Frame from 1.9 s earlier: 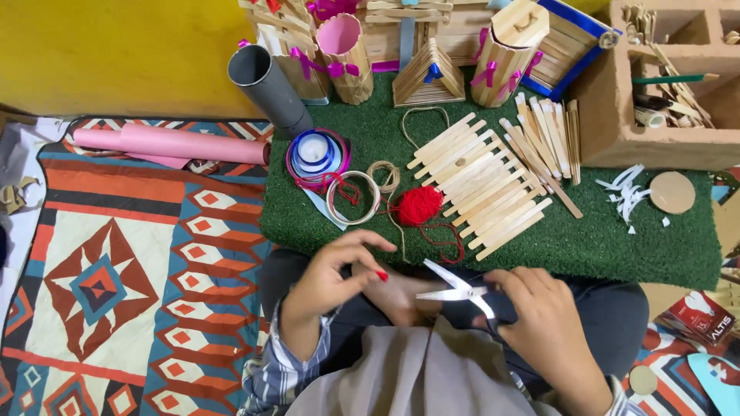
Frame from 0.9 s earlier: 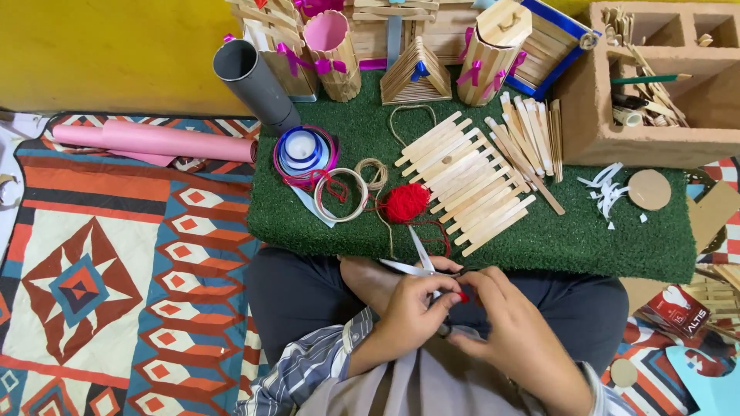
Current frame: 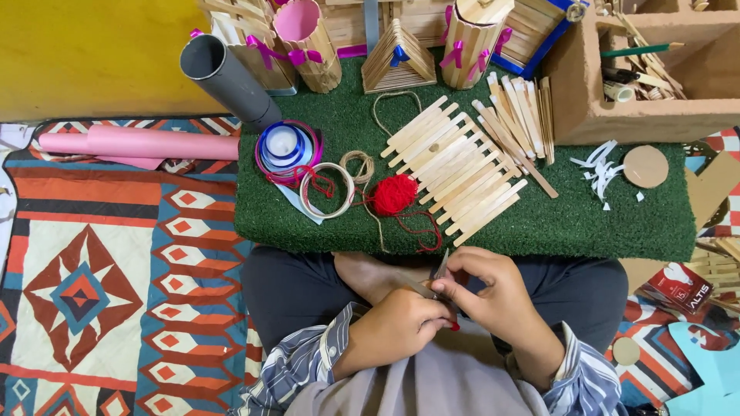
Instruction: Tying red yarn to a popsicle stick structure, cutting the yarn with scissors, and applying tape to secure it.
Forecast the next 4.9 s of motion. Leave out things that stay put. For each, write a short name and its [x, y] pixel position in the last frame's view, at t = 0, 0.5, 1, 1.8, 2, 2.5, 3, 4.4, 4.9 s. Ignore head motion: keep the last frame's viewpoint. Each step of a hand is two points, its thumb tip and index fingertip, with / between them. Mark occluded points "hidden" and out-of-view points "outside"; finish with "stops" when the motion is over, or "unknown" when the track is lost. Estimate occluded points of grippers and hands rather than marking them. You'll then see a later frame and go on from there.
black-handled scissors: [437, 294] [433, 290] [434, 297] [401, 275] [392, 272] [373, 265] [365, 272] [405, 225] [412, 214]
small red ribbon bow: [454, 326] [455, 327] [456, 332] [430, 304] [423, 299] [409, 284] [400, 284] [350, 232] [337, 234]
left hand: [440, 325]/[451, 328] [440, 324]/[452, 325] [444, 330]/[453, 330] [420, 306]/[428, 303] [414, 302]/[419, 298] [401, 289]/[407, 285] [392, 292]/[393, 279] [350, 230]/[347, 229] [334, 235]/[335, 233]
right hand: [437, 288]/[445, 281] [438, 274]/[440, 279] [464, 249]/[453, 266] [611, 191]/[623, 162] [618, 170]/[635, 192] [547, 236]/[573, 189] [404, 297]/[406, 259] [390, 251]/[378, 221] [381, 261]/[377, 206]

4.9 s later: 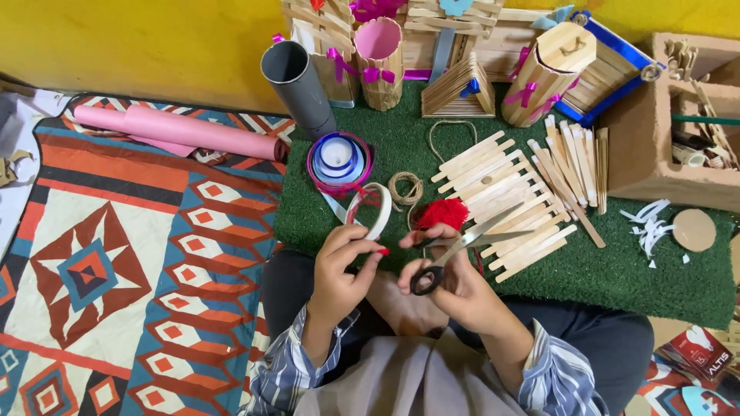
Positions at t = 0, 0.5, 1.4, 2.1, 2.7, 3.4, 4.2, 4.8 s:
black-handled scissors: [462, 243] [485, 287] [424, 245] [449, 181] [463, 279] [478, 282] [453, 281] [449, 289]
white tape roll: [369, 211] [366, 224] [364, 252] [328, 236] [381, 240] [383, 248] [395, 287] [393, 289]
small red ribbon bow: [383, 251] [354, 252] [316, 267] [328, 270] [411, 280] [410, 289] [409, 300] [418, 312]
short red yarn strand: [365, 199] [365, 199] [398, 269] [393, 208] [399, 205] stops
left hand: [379, 251]/[382, 249] [353, 256]/[355, 250] [315, 263]/[320, 268] [329, 275]/[327, 260] [405, 287]/[405, 276] [407, 294]/[407, 285] [401, 304]/[408, 294] [406, 318]/[415, 311]
right hand: [424, 284]/[428, 230] [468, 318]/[484, 268] [402, 277]/[406, 245] [427, 200]/[442, 156] [420, 269]/[447, 258] [417, 272]/[451, 262] [458, 326]/[459, 272] [483, 324]/[462, 289]

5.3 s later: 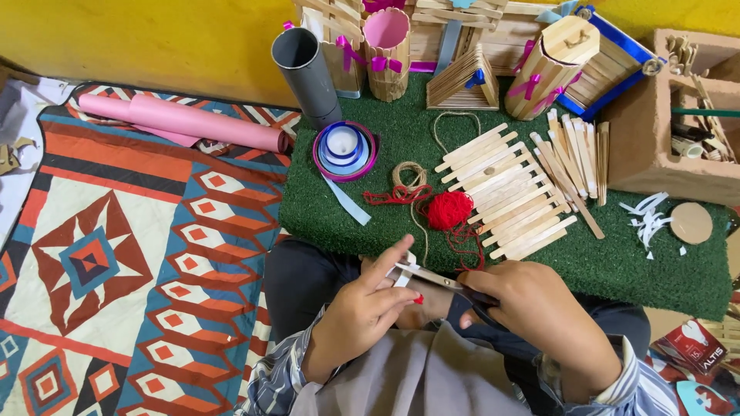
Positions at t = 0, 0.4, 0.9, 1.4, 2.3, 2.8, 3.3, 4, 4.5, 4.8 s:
black-handled scissors: [447, 283] [447, 283] [482, 261] [490, 257] [446, 256] [458, 264] [445, 251] [383, 202] stops
white tape roll: [400, 272] [398, 269] [394, 265] [350, 212] [359, 211] stops
small red ribbon bow: [419, 299] [418, 304] [408, 290] [388, 230] [461, 278] [469, 285] [457, 270] [395, 216] [444, 266] [443, 261]
small white tape piece: hidden hidden hidden hidden [431, 226] [466, 239] [483, 258] [513, 257] [473, 254] [487, 247]
left hand: [408, 303]/[413, 295] [404, 307]/[413, 298] [396, 296]/[402, 289] [381, 232]/[386, 226] [458, 282]/[460, 278] [459, 291]/[462, 285] [453, 271]/[455, 271] [395, 219]/[389, 221] [440, 273]/[439, 269] [437, 267]/[435, 269]
right hand: [487, 311]/[470, 289] [486, 310]/[469, 281] [481, 294]/[500, 242] [492, 287]/[506, 244] [456, 302]/[462, 272] [465, 255]/[469, 246] [481, 253]/[485, 259] [497, 253]/[502, 250] [452, 279]/[480, 256] [456, 284]/[489, 248]

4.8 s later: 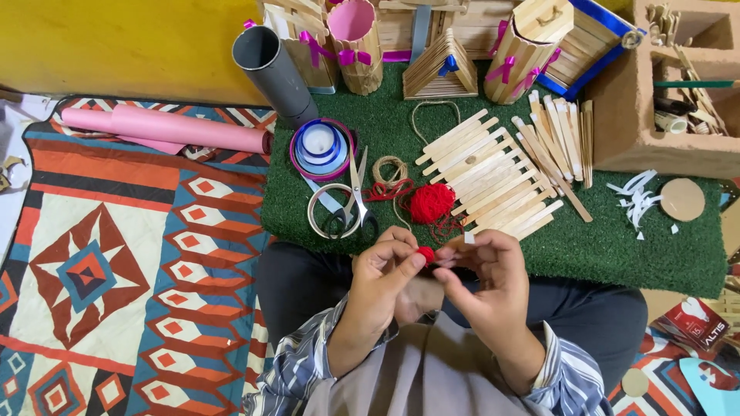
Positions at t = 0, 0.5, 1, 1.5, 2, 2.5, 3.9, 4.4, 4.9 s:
small red ribbon bow: [425, 255] [427, 258] [428, 256] [430, 273] [446, 271] [436, 255] [434, 258] [439, 263] [445, 265]
small white tape piece: [469, 238] [463, 251] [464, 261] [480, 248] [494, 234] [483, 242] hidden hidden hidden
left hand: [420, 262]/[418, 264] [419, 262]/[413, 272] [419, 258]/[426, 252] [423, 274]/[416, 279] [443, 285]/[440, 255] [429, 254]/[429, 252] [429, 261]/[427, 253] [429, 259]/[435, 241] [445, 265]/[446, 267]
right hand: [440, 278]/[471, 239] [439, 271]/[472, 251] [434, 273]/[476, 265] [439, 278]/[471, 289] [456, 278]/[498, 235] [476, 260]/[485, 248] [436, 264]/[463, 260] [444, 263]/[448, 265] [447, 264]/[452, 269]

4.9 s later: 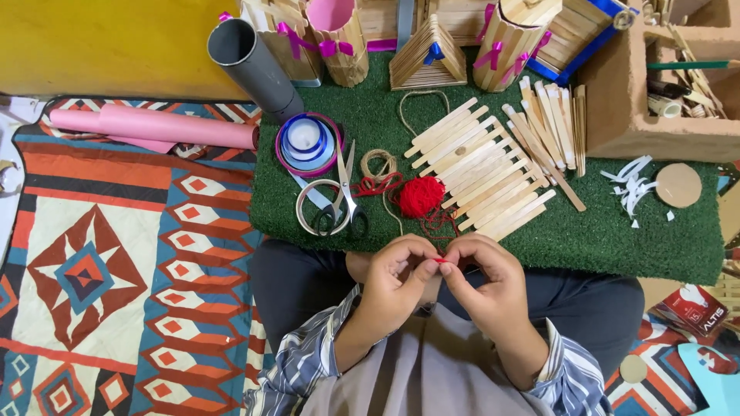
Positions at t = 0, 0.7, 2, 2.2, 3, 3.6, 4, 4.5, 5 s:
left hand: [440, 261]/[441, 263] [433, 264]/[432, 255] [433, 270]/[430, 263] [435, 271]/[433, 265] [434, 276]/[434, 267] [435, 276]/[434, 270] [439, 277]/[440, 274] [441, 275]/[441, 268] [427, 267]/[438, 253]
right hand: [441, 260]/[447, 265] [445, 265]/[449, 255] [444, 273]/[445, 259] [449, 273]/[447, 264] [450, 279]/[449, 267] [449, 279]/[448, 266] [447, 281]/[452, 249] [448, 278]/[454, 273] [459, 278]/[454, 268]

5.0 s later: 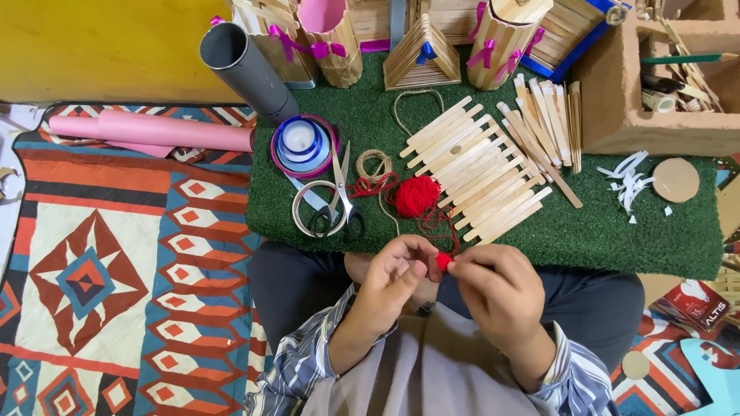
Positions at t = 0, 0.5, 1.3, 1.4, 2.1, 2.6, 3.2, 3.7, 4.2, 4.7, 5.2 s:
left hand: [424, 265]/[435, 252] [431, 270]/[428, 253] [430, 255]/[437, 263] [426, 253]/[437, 263] [440, 262]/[441, 245] [438, 261]/[442, 245] [436, 261]/[440, 251] [436, 266]/[433, 260] stops
right hand: [456, 276]/[451, 267] [446, 275]/[446, 269] [446, 260]/[442, 259] [447, 261]/[444, 262] [457, 247]/[443, 250] [454, 249]/[445, 250] [451, 261]/[454, 256] [447, 271]/[448, 260] [447, 267]/[448, 257] [447, 272]/[450, 259] [450, 276]/[451, 264]

